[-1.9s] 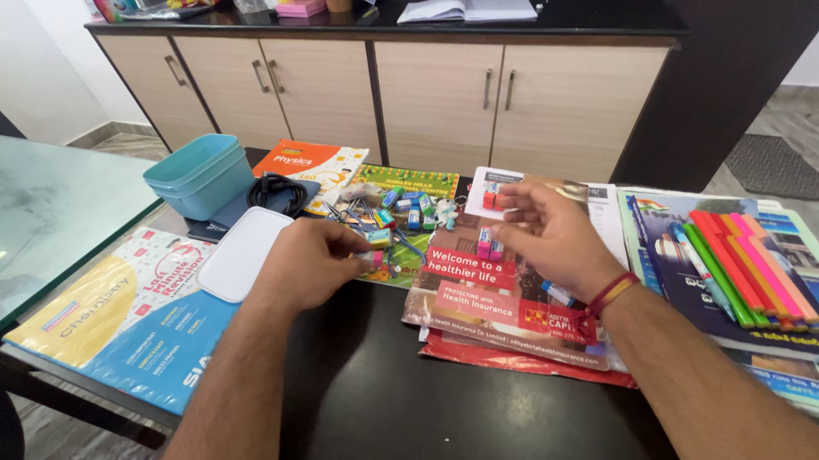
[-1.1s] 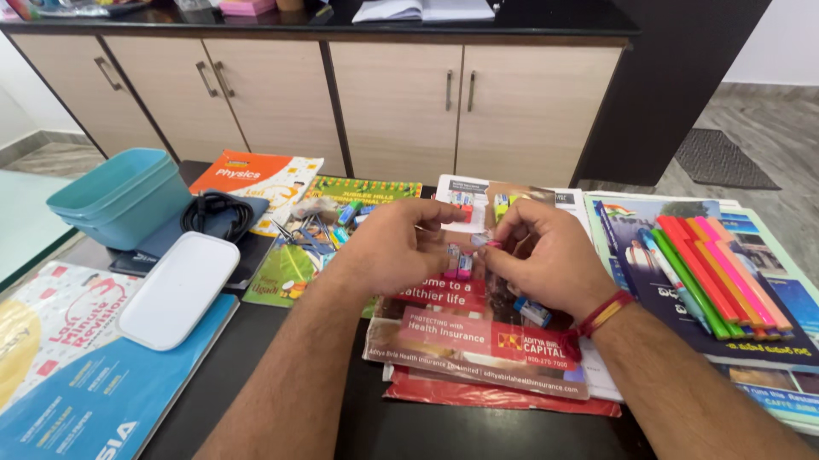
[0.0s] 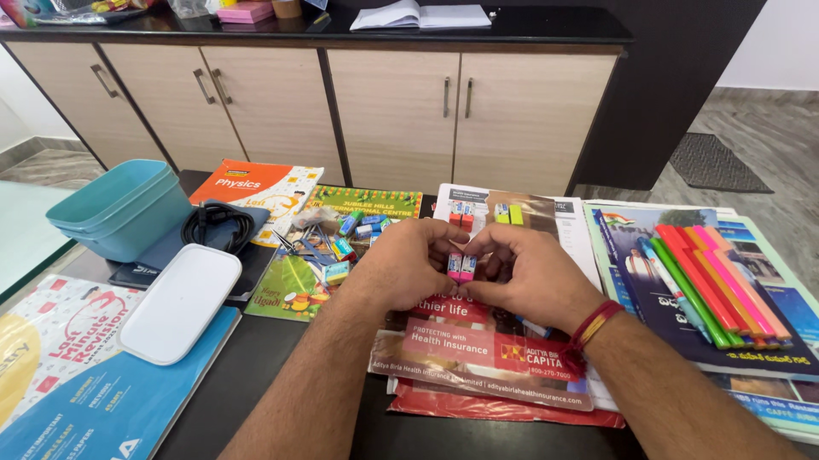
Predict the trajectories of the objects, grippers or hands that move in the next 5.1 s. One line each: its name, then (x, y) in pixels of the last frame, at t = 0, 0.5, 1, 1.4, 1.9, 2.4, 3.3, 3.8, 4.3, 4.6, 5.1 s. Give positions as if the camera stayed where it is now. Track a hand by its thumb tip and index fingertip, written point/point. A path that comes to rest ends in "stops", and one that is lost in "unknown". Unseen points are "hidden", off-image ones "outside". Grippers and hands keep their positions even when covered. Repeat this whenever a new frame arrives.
blue eraser: (537, 328) (537, 328) (537, 328) (531, 325) (497, 274) stops
blue eraser: hidden hidden hidden hidden hidden hidden hidden hidden (373, 223) (378, 202) hidden
left hand: (454, 296)/(466, 244) (448, 285)/(462, 235) (446, 279)/(456, 236) (424, 259)/(446, 224) (374, 218)/(387, 192) (370, 224)/(373, 215) (369, 247)/(373, 201) (376, 243)/(371, 196) (365, 246)/(368, 186) (381, 221)/(355, 152) (365, 228)/(355, 189)
right hand: (469, 292)/(471, 262) (465, 287)/(455, 225) (466, 269)/(475, 207) (516, 312)/(503, 301) (490, 288)/(503, 268) (478, 262)/(487, 222) (484, 236)/(479, 191) (491, 231)/(490, 195) (493, 233)/(488, 196) (517, 212)/(511, 187) (524, 212)/(521, 186)

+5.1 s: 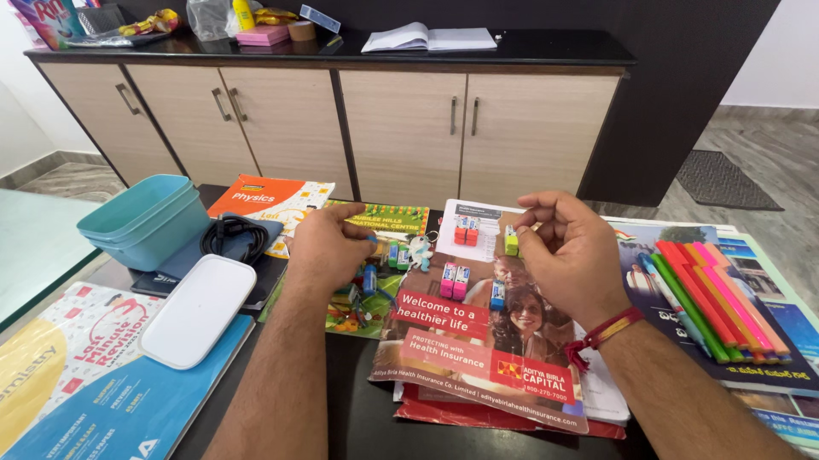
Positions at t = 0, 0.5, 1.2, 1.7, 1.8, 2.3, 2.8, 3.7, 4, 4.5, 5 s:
blue eraser: (369, 279) (369, 279) (369, 279) (377, 275) (388, 279) (391, 283) (389, 286) (538, 265) (524, 297) (516, 298) (514, 297)
blue eraser: hidden hidden hidden hidden hidden hidden hidden (475, 258) (462, 237) (455, 237) (494, 264)
blue eraser: hidden hidden hidden hidden hidden hidden hidden (468, 266) (459, 258) (443, 244) (473, 266)
left hand: (370, 246)/(361, 208) (373, 223)/(378, 196) (359, 220)/(354, 226) (372, 304)/(377, 264) (371, 305)/(377, 270) (375, 301)/(381, 268) (372, 302)/(374, 277) (512, 277)/(505, 260) (466, 250)/(485, 222) (457, 249)/(477, 217) (498, 277)/(503, 217)
right hand: (525, 233)/(522, 207) (493, 245)/(488, 235) (484, 254)/(477, 241) (487, 254)/(481, 242) (485, 250)/(478, 236) (494, 247)/(490, 233) (503, 242)/(501, 225) (544, 264)/(528, 257) (530, 286)/(526, 281) (514, 318)/(514, 252) (502, 315)/(505, 245)

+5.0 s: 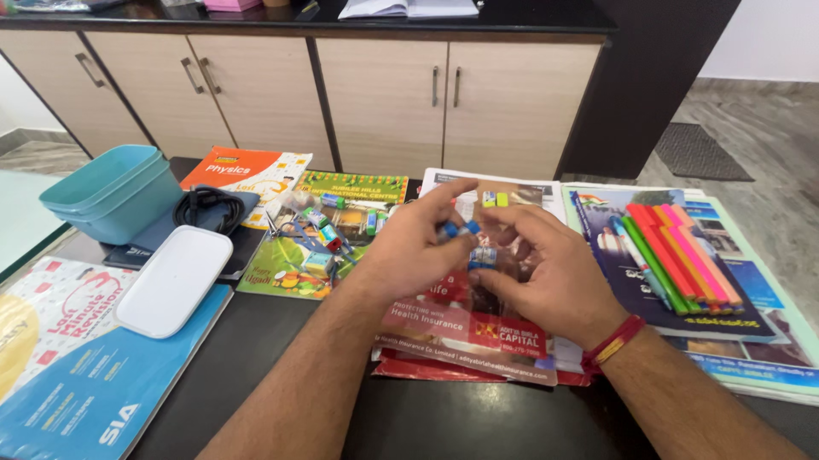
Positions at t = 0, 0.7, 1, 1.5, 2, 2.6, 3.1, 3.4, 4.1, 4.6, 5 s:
blue eraser: (468, 229) (496, 248) (516, 248) (509, 263) (480, 254) (479, 249) (477, 256) (487, 255) (507, 252) (491, 257) (507, 282)
blue eraser: (448, 231) (427, 214) (419, 206) (395, 197) (413, 196) (423, 203) (457, 237) (485, 243) (478, 251) stops
left hand: (472, 241)/(477, 182) (419, 219)/(443, 183) (432, 214)/(448, 182) (416, 201)/(427, 178) (426, 216)/(425, 179) (438, 224)/(434, 186) (458, 260)/(468, 200) (481, 259)/(493, 209) (419, 219)/(433, 204) (412, 215)/(427, 203) (414, 214)/(426, 202)
right hand: (476, 277)/(478, 209) (487, 268)/(486, 223) (490, 251)/(482, 235) (499, 289)/(490, 230) (482, 271)/(485, 198) (475, 276)/(479, 206) (485, 267)/(486, 215) (489, 261)/(493, 213) (521, 266)/(503, 241) (498, 279)/(480, 228) (510, 291)/(501, 243)

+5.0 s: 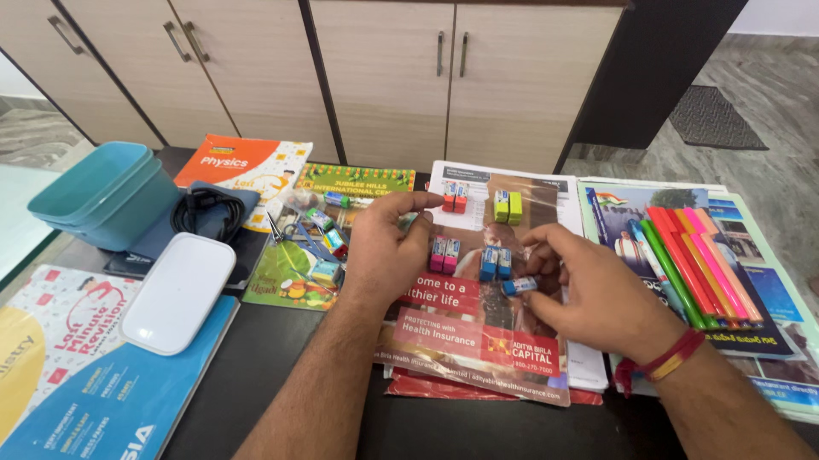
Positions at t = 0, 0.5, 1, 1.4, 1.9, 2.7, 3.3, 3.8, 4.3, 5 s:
blue eraser: (520, 286) (532, 272) (508, 257) (509, 260) (506, 258) (504, 251) stops
left hand: (425, 215)/(437, 201) (429, 214)/(436, 199) (430, 213)/(437, 198) (431, 213)/(437, 198) (433, 214)/(437, 199) (429, 209)/(434, 191) (291, 258)/(295, 248) (281, 249)/(285, 238) (282, 252)/(286, 238) (284, 255)/(289, 245)
right hand: (523, 296)/(514, 245) (525, 291)/(529, 246) (507, 287)/(504, 219) (499, 286)/(500, 226) (492, 284)/(497, 227) (497, 285)/(490, 217) (476, 274)/(472, 255) (382, 238)/(370, 206) (351, 200)/(343, 181) (325, 214)/(319, 196)

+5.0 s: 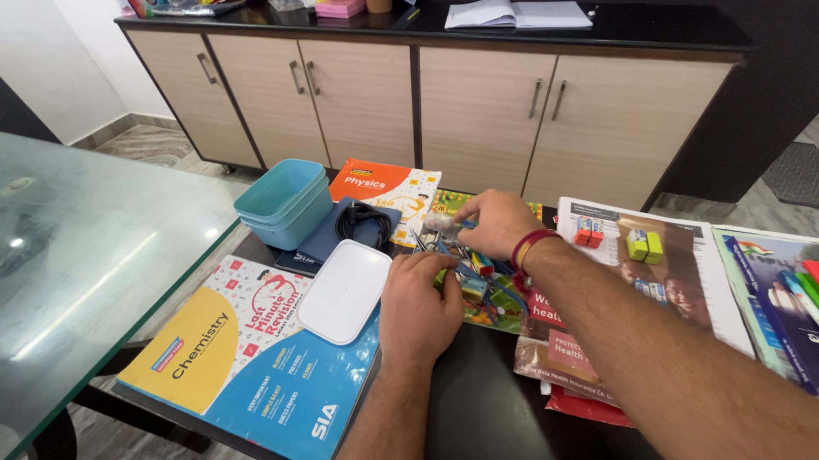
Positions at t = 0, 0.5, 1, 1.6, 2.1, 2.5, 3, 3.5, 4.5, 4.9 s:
green eraser: hidden hidden (596, 243) (672, 352) (664, 352) (624, 342) (622, 345) (617, 342) (615, 342) (624, 347)
green eraser: hidden hidden hidden (698, 365) (680, 377) (682, 379) (687, 362) (687, 369) (660, 361) (644, 351)
green eraser: hidden hidden hidden (703, 350) (717, 350) (729, 350) (728, 370) (721, 364) hidden hidden
left hand: (450, 273)/(454, 265) (452, 276)/(455, 269) (453, 279)/(456, 272) (649, 367)/(655, 347) (647, 363)/(656, 337) (620, 348)/(620, 328) (633, 350)/(630, 312) (624, 361)/(629, 308) (618, 358)/(620, 312) (616, 364)/(631, 307)
right hand: (464, 239)/(456, 222) (465, 243)/(461, 229) (602, 262)/(581, 235) (699, 392)/(674, 337) (696, 372)/(680, 346) (717, 370)/(705, 339) (686, 378)/(678, 348) (687, 396)/(672, 340) (664, 388)/(658, 335) (650, 376)/(645, 317)

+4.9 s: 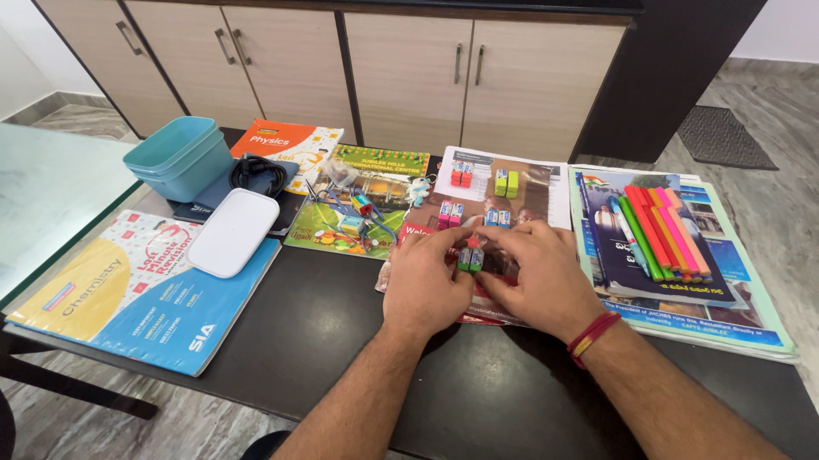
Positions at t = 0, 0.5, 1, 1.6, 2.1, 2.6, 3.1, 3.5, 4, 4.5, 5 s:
green eraser: hidden (530, 246) (521, 254) (503, 267) (473, 249) (465, 251) stops
green eraser: hidden hidden (535, 255) (535, 255) (533, 255) (531, 255) (529, 255) (514, 266) (514, 266) (512, 269) (478, 254)
left hand: (458, 275)/(470, 226) (452, 274)/(466, 224) (451, 275)/(465, 232) (449, 275)/(464, 232) (445, 266)/(459, 231) (443, 266)/(456, 232) (451, 277)/(473, 224) (453, 276)/(472, 226) stops
right hand: (481, 281)/(478, 232) (535, 263)/(533, 231) (521, 265)/(525, 250) (518, 289)/(499, 236) (478, 271)/(477, 216) (465, 273)/(469, 225) (531, 261)/(525, 234) (509, 281)/(505, 253) (515, 280)/(506, 252) (520, 286)/(499, 254) (475, 277)/(477, 236)

